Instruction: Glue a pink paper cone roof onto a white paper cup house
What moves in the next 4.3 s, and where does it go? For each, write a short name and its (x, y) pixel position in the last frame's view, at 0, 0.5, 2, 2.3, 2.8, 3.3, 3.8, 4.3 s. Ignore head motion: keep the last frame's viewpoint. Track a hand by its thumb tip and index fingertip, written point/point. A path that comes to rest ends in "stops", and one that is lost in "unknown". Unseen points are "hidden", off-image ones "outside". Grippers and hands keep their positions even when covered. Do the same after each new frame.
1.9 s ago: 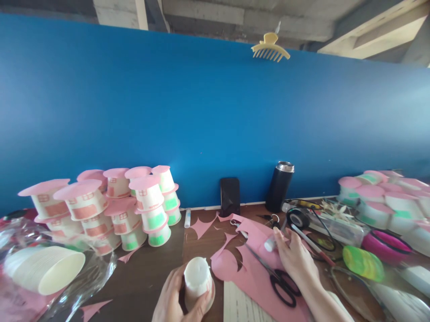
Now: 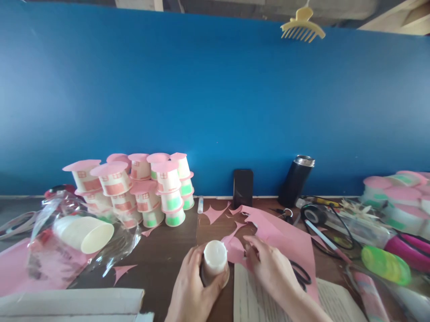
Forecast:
white paper cup house: (216, 263) (216, 263) (216, 264) (218, 264) (216, 276) stops
pink paper cone roof: (233, 250) (232, 247) (229, 243) (238, 232) (225, 249) (220, 255) (214, 247) (214, 246)
left hand: (221, 268)/(214, 249) (222, 267)/(215, 249) (224, 271)/(216, 251) (222, 275)/(215, 248) (216, 266)/(206, 244) (198, 252)/(197, 275) (198, 245)/(195, 263) (201, 245)/(197, 258)
right hand: (253, 247)/(243, 243) (249, 258)/(239, 245) (243, 249)/(236, 246) (250, 240)/(248, 237) (244, 260)/(237, 252) (245, 266)/(234, 259) (249, 246)/(247, 240) (243, 252)/(239, 246)

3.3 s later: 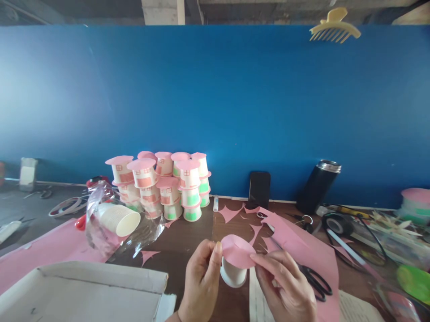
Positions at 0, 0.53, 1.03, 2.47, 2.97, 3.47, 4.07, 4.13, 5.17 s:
pink paper cone roof: (239, 251) (233, 244) (233, 243) (228, 239) (232, 244) (243, 258) (242, 260) (240, 259) (231, 240)
left hand: (219, 246)/(217, 266) (218, 239)/(215, 256) (221, 239)/(216, 252) (213, 237)/(211, 255) (216, 239)/(214, 255) (229, 257)/(223, 264) (227, 258)/(224, 267) (227, 256)/(222, 265) (218, 237)/(213, 251)
right hand: (264, 265)/(254, 256) (269, 247)/(265, 241) (262, 252)/(257, 246) (239, 292)/(238, 239) (236, 280)/(248, 234) (239, 276)/(245, 235) stops

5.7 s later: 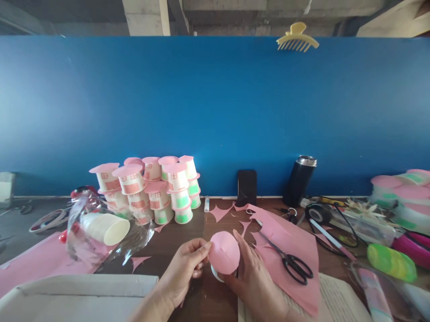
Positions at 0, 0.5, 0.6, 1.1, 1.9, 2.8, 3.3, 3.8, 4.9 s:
white paper cup house: (221, 275) (223, 272) (223, 272) (223, 272) (224, 268) (227, 269) (228, 269) stops
left hand: (214, 242)/(206, 256) (213, 243)/(205, 252) (214, 243)/(206, 253) (214, 240)/(206, 253) (216, 243)/(215, 259) (218, 246)/(216, 263) (220, 247)/(217, 265) (220, 249)/(219, 265) (222, 252)/(216, 270)
right hand: (228, 270)/(236, 233) (228, 271)/(234, 233) (228, 271)/(234, 233) (227, 271)/(234, 233) (228, 272)/(234, 234) (227, 271)/(231, 235) (230, 269)/(235, 233) (229, 265)/(236, 233) (227, 272)/(228, 238)

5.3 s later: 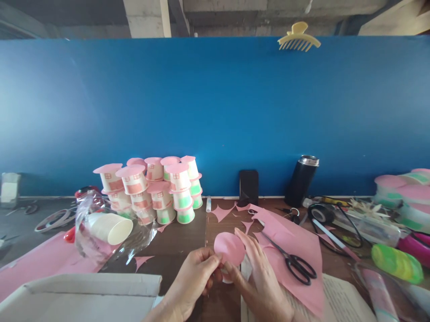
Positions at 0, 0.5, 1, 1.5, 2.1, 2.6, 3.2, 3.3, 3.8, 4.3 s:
left hand: (224, 252)/(220, 268) (215, 245)/(214, 229) (227, 265)/(232, 238) (221, 263)/(229, 239) (217, 263)/(226, 234) (215, 265)/(227, 235) (205, 249)/(210, 226) (207, 254)/(216, 230) (206, 257)/(224, 243) (214, 257)/(224, 242)
right hand: (229, 260)/(238, 233) (231, 258)/(234, 237) (233, 261)/(237, 236) (233, 266)/(234, 236) (229, 266)/(234, 232) (230, 268)/(235, 232) (229, 272)/(246, 231) (231, 271)/(245, 231) (226, 287)/(237, 240) (219, 290)/(229, 236)

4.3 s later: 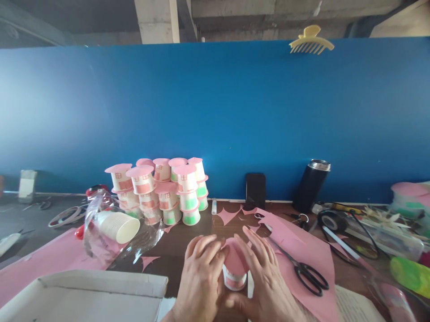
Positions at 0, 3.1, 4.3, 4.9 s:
left hand: (221, 261)/(232, 246) (231, 272)/(237, 268) (216, 257)/(228, 242) (229, 254)/(231, 236)
right hand: (226, 296)/(237, 240) (258, 291)/(243, 260) (252, 277)/(246, 246) (239, 282)/(244, 239)

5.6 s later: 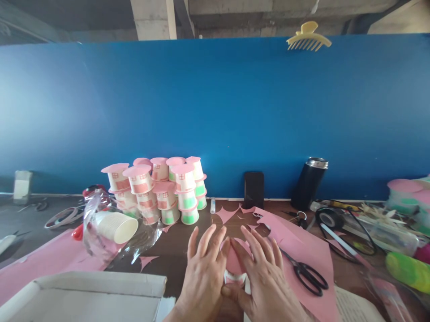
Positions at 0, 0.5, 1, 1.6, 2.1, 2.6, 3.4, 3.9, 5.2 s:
white paper cup house: (234, 279) (234, 278) (236, 277) (235, 274) (234, 266) (234, 265) (234, 264) (232, 263) (239, 260)
pink paper cone roof: (235, 257) (235, 255) (236, 254) (235, 252) (233, 244) (232, 242) stops
left hand: (228, 265)/(231, 240) (224, 257)/(229, 237) (227, 261)/(230, 240) (227, 261)/(227, 240) (226, 262)/(231, 241) (225, 265)/(235, 255) (226, 265)/(234, 252) (218, 261)/(227, 246) (237, 271)/(239, 253)
right hand: (230, 276)/(232, 242) (236, 288)/(241, 242) (249, 274)/(247, 245) (247, 279)/(246, 248) (235, 293)/(246, 248) (231, 299)/(240, 259) (248, 294)/(240, 254) (236, 293)/(244, 254) (249, 275)/(244, 237)

